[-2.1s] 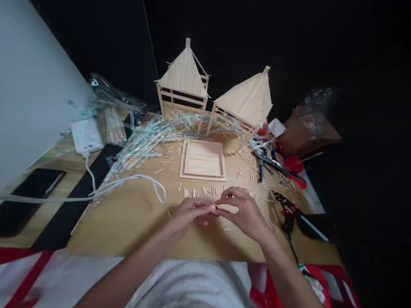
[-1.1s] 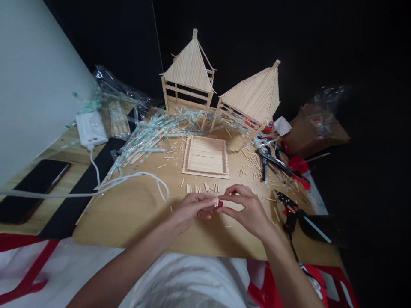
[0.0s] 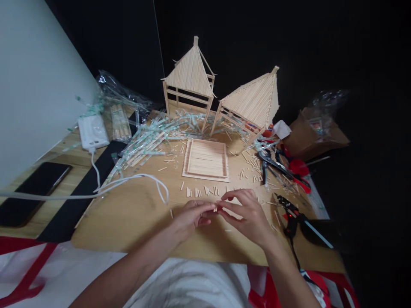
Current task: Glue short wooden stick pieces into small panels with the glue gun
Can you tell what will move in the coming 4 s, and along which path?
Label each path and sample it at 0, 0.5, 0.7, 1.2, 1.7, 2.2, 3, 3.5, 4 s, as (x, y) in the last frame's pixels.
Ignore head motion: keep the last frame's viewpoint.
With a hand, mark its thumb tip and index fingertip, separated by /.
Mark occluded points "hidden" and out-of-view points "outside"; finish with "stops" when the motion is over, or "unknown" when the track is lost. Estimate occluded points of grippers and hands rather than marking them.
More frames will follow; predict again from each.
black hand cutter: (271, 160) (271, 160) (271, 160) (271, 160) (271, 160) (271, 160) (271, 160) (293, 155) (237, 197)
small bunch of short wooden stick pieces: (215, 209) (217, 226) (218, 235) (216, 222) (224, 218) (233, 213) (218, 201) (219, 202) (232, 209)
left hand: (218, 206)/(218, 207) (222, 223)/(221, 224) (223, 232)/(222, 233) (217, 216)/(219, 216) (214, 212)/(221, 213) (230, 215)/(233, 218) (221, 200)/(218, 205) (222, 203)/(221, 207) (231, 210)/(233, 210)
right hand: (223, 210)/(216, 204) (226, 223)/(217, 221) (225, 231)/(219, 232) (228, 228)/(217, 226) (223, 224)/(217, 222) (234, 215)/(233, 214) (265, 177)/(278, 164) (293, 163)/(301, 157) (233, 217)/(244, 200)

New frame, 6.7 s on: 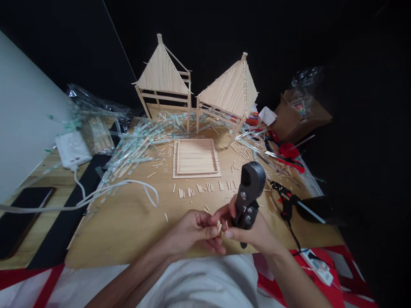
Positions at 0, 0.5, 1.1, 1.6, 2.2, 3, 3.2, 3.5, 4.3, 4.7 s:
black hand cutter: (248, 198) (234, 196) (221, 204) (225, 232) (225, 234) (229, 259) (232, 261) (233, 247) (224, 211) (223, 228)
small bunch of short wooden stick pieces: (219, 226) (214, 225) (209, 218) (212, 230) (212, 234) (215, 258) (218, 261) (221, 246) (212, 207) (211, 206)
left hand: (221, 232)/(220, 238) (217, 230)/(219, 230) (207, 221)/(213, 226) (202, 229)/(209, 243) (200, 233)/(211, 238) (206, 255)/(214, 265) (209, 258)/(220, 271) (210, 245)/(221, 255) (205, 214)/(211, 221) (206, 209)/(214, 210)
right hand: (225, 236)/(236, 218) (216, 231)/(226, 216) (224, 225)/(220, 204) (239, 232)/(233, 212) (241, 233)/(235, 217) (257, 252)/(242, 236) (262, 259)/(246, 242) (262, 248)/(247, 231) (242, 218)/(235, 209) (242, 220)/(237, 209)

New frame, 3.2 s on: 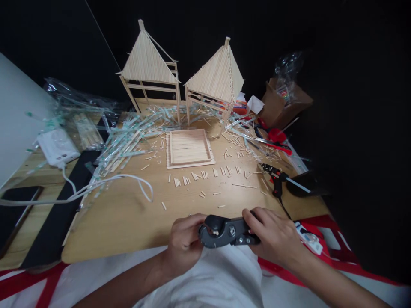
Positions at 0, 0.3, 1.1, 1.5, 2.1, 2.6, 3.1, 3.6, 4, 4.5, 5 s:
black hand cutter: (228, 232) (229, 221) (219, 194) (220, 208) (218, 193) (219, 195) (219, 197) (231, 172) (238, 140) (238, 136) (239, 136)
small bunch of short wooden stick pieces: (215, 232) (217, 221) (208, 191) (206, 189) (207, 191) (208, 194) (208, 196) (205, 187) (204, 183) (204, 182) (208, 188)
left hand: (207, 232)/(217, 239) (207, 222)/(218, 228) (201, 198)/(207, 203) (202, 193)/(209, 193) (195, 196)/(204, 201) (196, 198)/(205, 202) (198, 199)/(206, 208) (206, 190)/(209, 200) (205, 185)/(209, 191) (205, 184)/(210, 187) (210, 189)/(216, 194)
right hand: (256, 229)/(241, 215) (256, 220)/(241, 207) (237, 199)/(229, 191) (236, 199)/(231, 190) (233, 196)/(231, 186) (236, 196)/(232, 188) (242, 197)/(232, 190) (233, 181)/(238, 177) (235, 146)/(246, 140) (235, 143)/(240, 138) (212, 193)/(208, 188)

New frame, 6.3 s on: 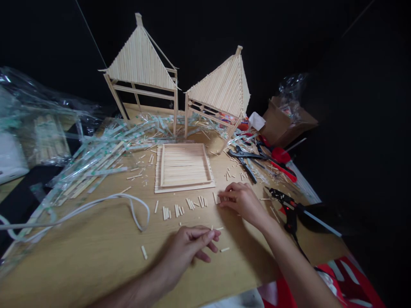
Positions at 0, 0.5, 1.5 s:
small bunch of short wooden stick pieces: (212, 228) (215, 232) (229, 197)
left hand: (215, 230)/(221, 241) (218, 237)/(225, 243) (220, 238)/(226, 236)
right hand: (222, 203)/(220, 197) (216, 240)/(212, 231) (233, 200)/(229, 195)

